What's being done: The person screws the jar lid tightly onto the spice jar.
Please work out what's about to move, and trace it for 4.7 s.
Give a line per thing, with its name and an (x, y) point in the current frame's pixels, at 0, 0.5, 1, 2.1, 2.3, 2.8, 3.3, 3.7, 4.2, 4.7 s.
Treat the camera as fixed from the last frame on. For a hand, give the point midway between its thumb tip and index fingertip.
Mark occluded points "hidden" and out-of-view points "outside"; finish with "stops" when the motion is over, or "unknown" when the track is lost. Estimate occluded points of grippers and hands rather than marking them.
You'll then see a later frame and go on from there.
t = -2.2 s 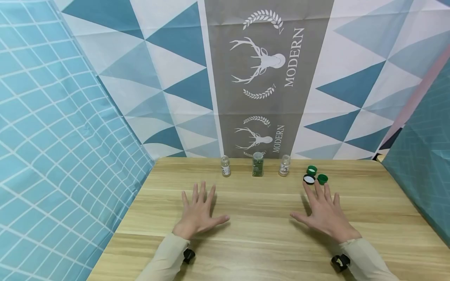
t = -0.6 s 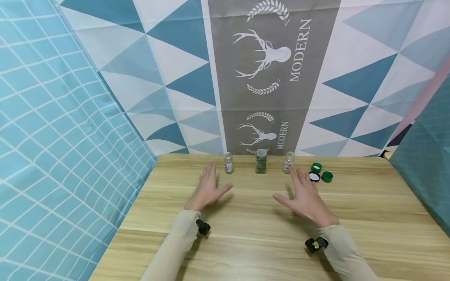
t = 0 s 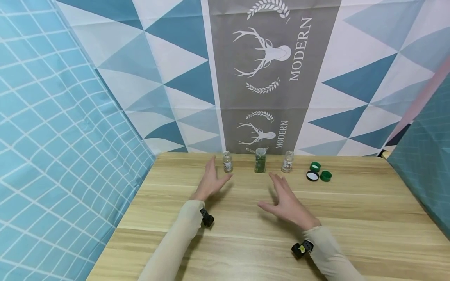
small glass spice jar: (228, 162) (228, 162) (228, 162) (228, 161) (229, 162) (234, 167) (240, 175) (245, 181) (248, 184) (247, 186)
left hand: (218, 165) (220, 158) (222, 159) (225, 159) (226, 161) (230, 166) (236, 173) (242, 180) (246, 184) (245, 186)
right hand: (261, 189) (254, 190) (249, 187) (251, 189) (251, 189) (250, 190) (247, 188) (247, 185) (245, 186) (244, 189)

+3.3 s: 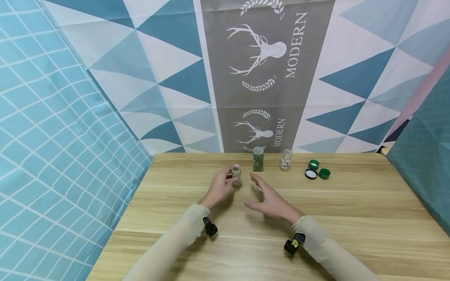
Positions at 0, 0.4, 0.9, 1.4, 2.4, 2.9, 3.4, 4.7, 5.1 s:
small glass spice jar: (237, 175) (242, 181) (245, 184) (244, 186) (247, 191) (249, 194) (253, 199) (258, 209) (260, 212)
left hand: (234, 173) (240, 180) (243, 184) (243, 186) (245, 192) (247, 197) (251, 202) (259, 212) (261, 215)
right hand: (244, 188) (244, 185) (242, 186) (242, 189) (243, 196) (244, 199) (248, 205) (255, 216) (257, 219)

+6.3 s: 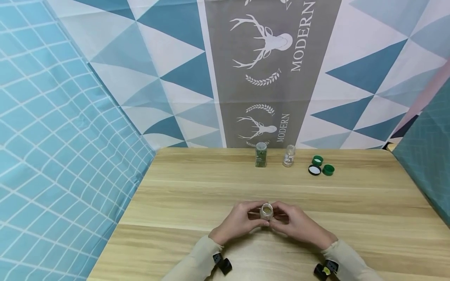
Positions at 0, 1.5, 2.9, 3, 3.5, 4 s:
green jar lid: (328, 169) (328, 169) (330, 171) (330, 171) (329, 171) (322, 177)
right hand: (263, 219) (334, 151) (324, 168) (325, 170) (324, 172) (318, 177)

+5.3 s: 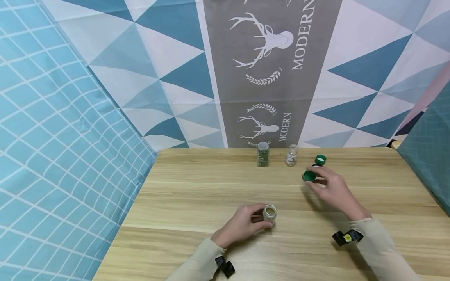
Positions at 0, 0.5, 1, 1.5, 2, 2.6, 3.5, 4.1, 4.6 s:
green jar lid: (309, 176) (304, 178) (296, 187) (291, 192) (287, 197) (282, 204) (280, 205) (272, 208) (271, 208)
right hand: (305, 177) (300, 179) (291, 190) (286, 195) (282, 200) (277, 207) (272, 208) (265, 211) (263, 212)

